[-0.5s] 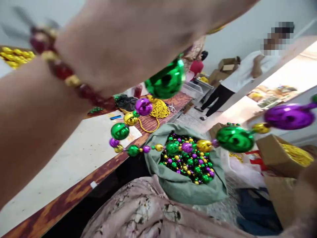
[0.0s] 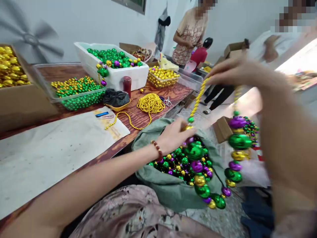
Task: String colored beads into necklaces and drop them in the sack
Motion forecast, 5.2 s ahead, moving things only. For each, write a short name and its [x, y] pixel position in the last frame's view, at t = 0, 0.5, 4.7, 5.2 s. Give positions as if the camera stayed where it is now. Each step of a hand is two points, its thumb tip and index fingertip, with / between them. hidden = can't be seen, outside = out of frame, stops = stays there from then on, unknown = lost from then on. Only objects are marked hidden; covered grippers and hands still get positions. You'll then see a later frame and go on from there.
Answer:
green, purple and gold bead necklace: [215, 165] [169, 151] hidden hidden
left hand: [201, 128]/[192, 130] [155, 146]/[154, 147] outside outside

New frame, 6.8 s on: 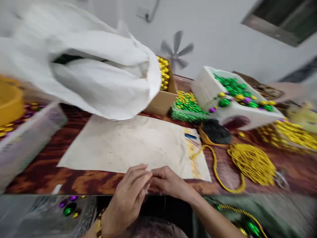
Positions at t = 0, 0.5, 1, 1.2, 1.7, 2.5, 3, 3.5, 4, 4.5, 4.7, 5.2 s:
gold bead strand: [208, 147] [208, 147] [209, 148] [216, 160] [210, 168] [205, 168] [205, 168] [201, 170] [200, 170] [204, 172] [203, 172] [206, 173]
thin white thread: hidden [199, 193] [187, 162] [187, 165] [185, 166] [189, 170] [188, 164] [183, 164] [183, 160] [189, 161] [191, 162] [183, 160]
left hand: [147, 186]/[157, 177] [201, 196]/[201, 203] [191, 167]/[187, 167] [188, 162]/[185, 162] [190, 161]/[186, 162] [193, 171]/[190, 175] [189, 163]/[187, 165] [186, 163]/[185, 168] [186, 163]/[184, 168] [190, 165]/[185, 169] [193, 165]/[188, 170] [186, 157]/[184, 159]
right hand: [148, 180]/[148, 188] [203, 184]/[200, 191] [192, 159]/[188, 159] [193, 160]/[190, 163] [184, 168]/[183, 171] [193, 171]/[188, 173] [192, 166]/[186, 159] [185, 165]/[181, 166] [186, 160]/[184, 162] [200, 155]/[196, 158] [201, 153]/[198, 157] [180, 166]/[176, 164]

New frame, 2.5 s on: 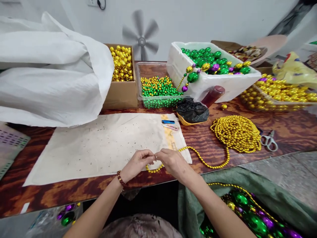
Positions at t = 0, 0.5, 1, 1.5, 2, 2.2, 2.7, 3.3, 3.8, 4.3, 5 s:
gold bead strand: [181, 150] [180, 150] [178, 153] [175, 153] [178, 154] [178, 155] [178, 155] [165, 155] [142, 153] [94, 190] [97, 198]
thin white thread: [155, 157] [151, 151] [150, 152] [147, 149] [149, 149] [151, 149] [140, 149] hidden hidden hidden hidden
left hand: [156, 157]/[155, 162] [152, 150]/[153, 152] [149, 151]/[150, 156] [149, 151]/[149, 157] [149, 152]/[149, 158] [151, 152]/[151, 157] [139, 145]/[140, 148] [133, 154]/[130, 161] [77, 148]/[73, 155] [18, 202]/[12, 215] [27, 205]/[26, 213]
right hand: [160, 157]/[156, 160] [154, 153]/[149, 147] [156, 153]/[152, 154] [149, 148]/[149, 150] [158, 139]/[158, 143] [159, 138]/[160, 142] [138, 156]/[136, 155] [145, 158]/[145, 154] [177, 167]/[176, 163] [121, 184]/[125, 181] [124, 188]/[124, 188]

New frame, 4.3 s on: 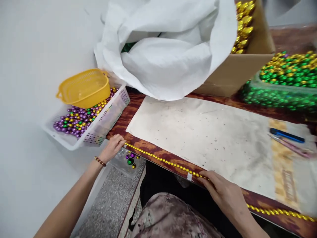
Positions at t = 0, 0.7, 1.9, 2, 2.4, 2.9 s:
gold bead strand: [163, 161] [154, 157] [154, 156] [152, 155] [158, 148] [190, 142]
left hand: [126, 140]/[122, 145] [127, 144]/[125, 148] [128, 144]/[126, 148] [128, 144]/[125, 148] [129, 138]/[128, 141] [211, 160]/[220, 151]
right hand: [203, 177]/[200, 175] [197, 179]/[193, 179] [191, 177]/[191, 178] [190, 177]/[191, 178] [198, 172]/[198, 175] [227, 167]/[227, 168]

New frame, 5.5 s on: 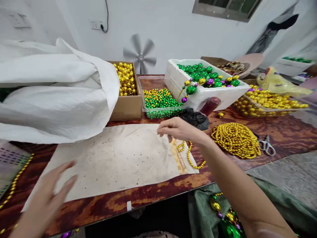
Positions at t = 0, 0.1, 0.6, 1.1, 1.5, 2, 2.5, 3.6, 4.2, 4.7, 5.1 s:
pink thread snips: [173, 137] [173, 137] [173, 137] [172, 134] [180, 120] [165, 138] [162, 138] [158, 126] [158, 130] [160, 132] [160, 132]
thin white thread: hidden hidden [153, 133] [145, 137] [137, 139] [136, 140] [131, 142] hidden hidden [120, 160] [124, 158]
left hand: [78, 177]/[79, 163] [118, 158]/[119, 147] [137, 139]/[136, 141] [131, 141]/[128, 144] [129, 141]/[128, 144] [128, 141]/[126, 144] [126, 143]/[126, 146] [95, 216]/[89, 234] unknown
right hand: [157, 132]/[159, 137] [146, 138]/[148, 143] [172, 132]/[175, 134] [175, 135]/[173, 135] [185, 123]/[181, 120] [169, 140]/[168, 139] [165, 140]/[165, 142] [158, 129]/[157, 127] [159, 130]/[159, 129] [121, 160]/[122, 159] [120, 156]/[119, 156]

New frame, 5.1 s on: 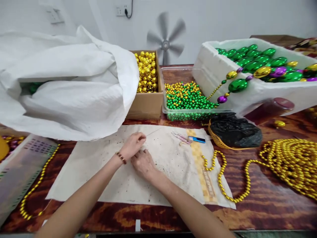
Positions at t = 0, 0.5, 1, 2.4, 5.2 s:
thin white thread: [138, 166] [144, 166] [153, 167] [151, 195] outside
long thin needle: [152, 133] hidden hidden [148, 194] outside
left hand: [145, 140]/[147, 142] [156, 130]/[156, 131] [150, 121]/[153, 120] [145, 202]/[150, 193] outside
right hand: [133, 160]/[132, 159] [142, 159]/[141, 162] [153, 161]/[153, 163] [154, 198]/[150, 201] outside/[187, 228]

